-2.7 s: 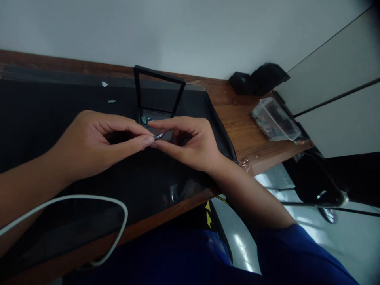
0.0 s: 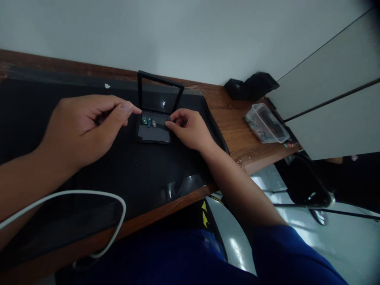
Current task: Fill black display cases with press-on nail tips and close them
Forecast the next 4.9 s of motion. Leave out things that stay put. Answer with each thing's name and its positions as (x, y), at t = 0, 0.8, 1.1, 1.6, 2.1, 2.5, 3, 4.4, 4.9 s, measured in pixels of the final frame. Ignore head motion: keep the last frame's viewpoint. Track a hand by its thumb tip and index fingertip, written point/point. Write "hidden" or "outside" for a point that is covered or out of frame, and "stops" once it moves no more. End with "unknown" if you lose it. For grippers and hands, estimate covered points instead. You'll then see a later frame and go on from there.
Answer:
silver striped nail tip: (166, 123) (171, 122) (159, 126) (157, 133) (155, 135) (153, 134) (152, 132) stops
right hand: (164, 122)/(169, 124) (170, 122)/(173, 122) (152, 138)/(162, 132) (154, 144)/(161, 141) (150, 145)/(159, 143) (148, 143)/(156, 143) (144, 141)/(150, 137) (148, 135)/(153, 139) (150, 135)/(159, 137)

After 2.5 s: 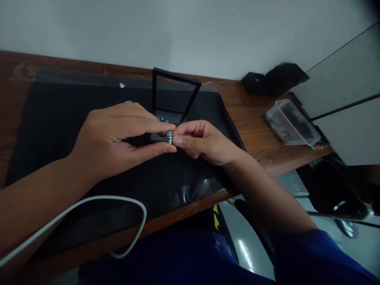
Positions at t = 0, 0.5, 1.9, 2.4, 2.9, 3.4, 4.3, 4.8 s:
silver striped nail tip: (170, 137) (168, 134) (166, 135) (167, 133) (173, 119) (174, 126) stops
left hand: (177, 142)/(178, 138) (179, 139)/(171, 132) (179, 141)/(172, 133) (177, 143)/(178, 131) (180, 122)/(175, 117) (181, 132)/(171, 123) (177, 128)/(170, 122) (175, 123)/(167, 124)
right hand: (166, 147)/(171, 145) (161, 145)/(165, 139) (166, 139)/(169, 142) (167, 139)/(175, 140) (197, 90)/(195, 118) (210, 85)/(202, 115) (287, 132)/(288, 132) unknown

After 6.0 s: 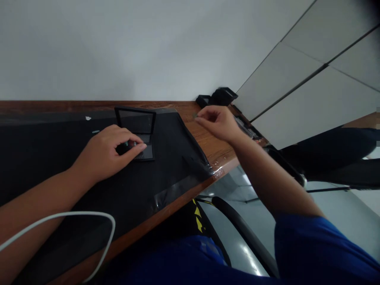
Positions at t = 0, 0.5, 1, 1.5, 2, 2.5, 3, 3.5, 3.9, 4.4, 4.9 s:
wide dark green nail tip: (195, 118) (139, 128) (139, 131) (137, 130) (139, 134) (140, 134) (140, 134) (150, 139) (144, 139) stops
left hand: (143, 143)/(141, 144) (138, 135)/(141, 124) (135, 135)/(139, 143) (135, 138)/(138, 142) (142, 140)/(137, 134) (141, 139)/(143, 128) (141, 142)/(144, 127) (153, 144)/(152, 137) (148, 142)/(147, 137) (141, 137)/(141, 133) (125, 135)/(126, 134)
right hand: (195, 119)/(199, 120) (142, 130)/(139, 133) (140, 136)/(143, 137) (140, 133)/(140, 137) (138, 139)/(146, 141) (139, 143)/(147, 142) (140, 129)/(149, 135) (150, 110)/(161, 121) (139, 129)/(149, 131) (151, 140)/(149, 139) (148, 142)/(141, 137)

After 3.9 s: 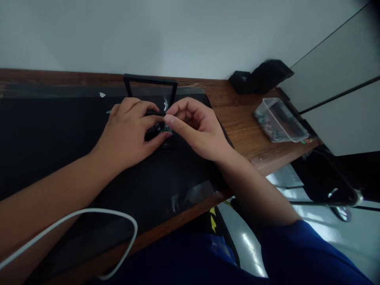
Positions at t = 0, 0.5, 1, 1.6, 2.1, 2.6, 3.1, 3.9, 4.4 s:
left hand: (166, 130)/(165, 124) (158, 124)/(159, 118) (139, 120)/(142, 118) (143, 130)/(141, 124) (142, 124)/(141, 121) (143, 127)/(141, 123) (143, 125)/(141, 121) (146, 126)/(143, 122) (155, 132)/(150, 126)
right hand: (156, 115)/(169, 118) (169, 128)/(168, 126) (166, 129)/(158, 123) (159, 125)/(160, 118) (283, 105)/(279, 108) (261, 120)/(266, 117) (267, 122)/(273, 119) (268, 122)/(273, 119) (267, 101)/(264, 101)

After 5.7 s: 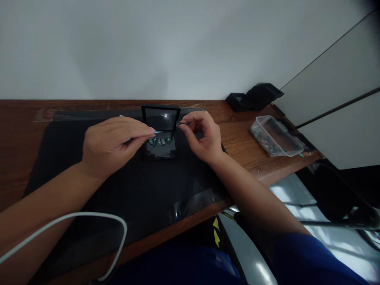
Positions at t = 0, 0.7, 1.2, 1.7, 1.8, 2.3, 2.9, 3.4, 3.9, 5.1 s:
glossy blue nail tip: (157, 132) (154, 142) (151, 151) (153, 148) (154, 148) (156, 148) hidden hidden hidden (155, 151)
left hand: (150, 132)/(156, 137) (148, 138)/(154, 142) (145, 147)/(151, 145) (152, 147)/(152, 147) (151, 146)/(152, 148) (151, 144)/(151, 149) (148, 144)/(150, 144) (148, 141)/(146, 145) (154, 148)/(155, 141) (155, 152)/(159, 147)
right hand: (181, 126)/(182, 123) (175, 132)/(167, 135) (175, 133)/(164, 137) (175, 134)/(165, 138) (175, 134)/(166, 138) (174, 133)/(166, 135) (174, 134)/(166, 135) (174, 135)/(166, 137) (171, 139)/(163, 143) (173, 139)/(165, 143)

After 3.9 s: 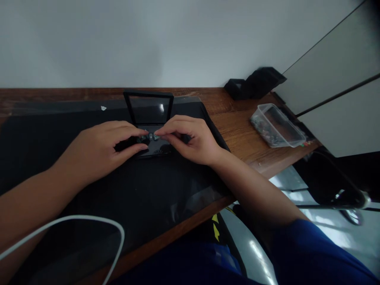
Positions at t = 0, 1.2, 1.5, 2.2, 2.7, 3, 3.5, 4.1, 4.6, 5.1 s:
small green nail tip: hidden hidden hidden (153, 146) (145, 141) (138, 142) (142, 149) (144, 147) (143, 149) (141, 150)
left hand: (145, 144)/(146, 136) (146, 150)/(151, 143) (148, 147)/(152, 127) (150, 147)/(155, 148) (143, 143)/(145, 142) (135, 144)/(136, 143) (142, 153)/(136, 155) (141, 152)/(141, 149) (144, 156)/(141, 157) (136, 150)/(135, 150)
right hand: (164, 133)/(155, 138) (166, 134)/(156, 138) (164, 135)/(156, 141) (156, 142)/(149, 141) (159, 139)/(153, 140) (161, 138)/(156, 139) (163, 142)/(156, 142) (162, 146)/(151, 146) (167, 150)/(155, 150) (165, 159)/(154, 150)

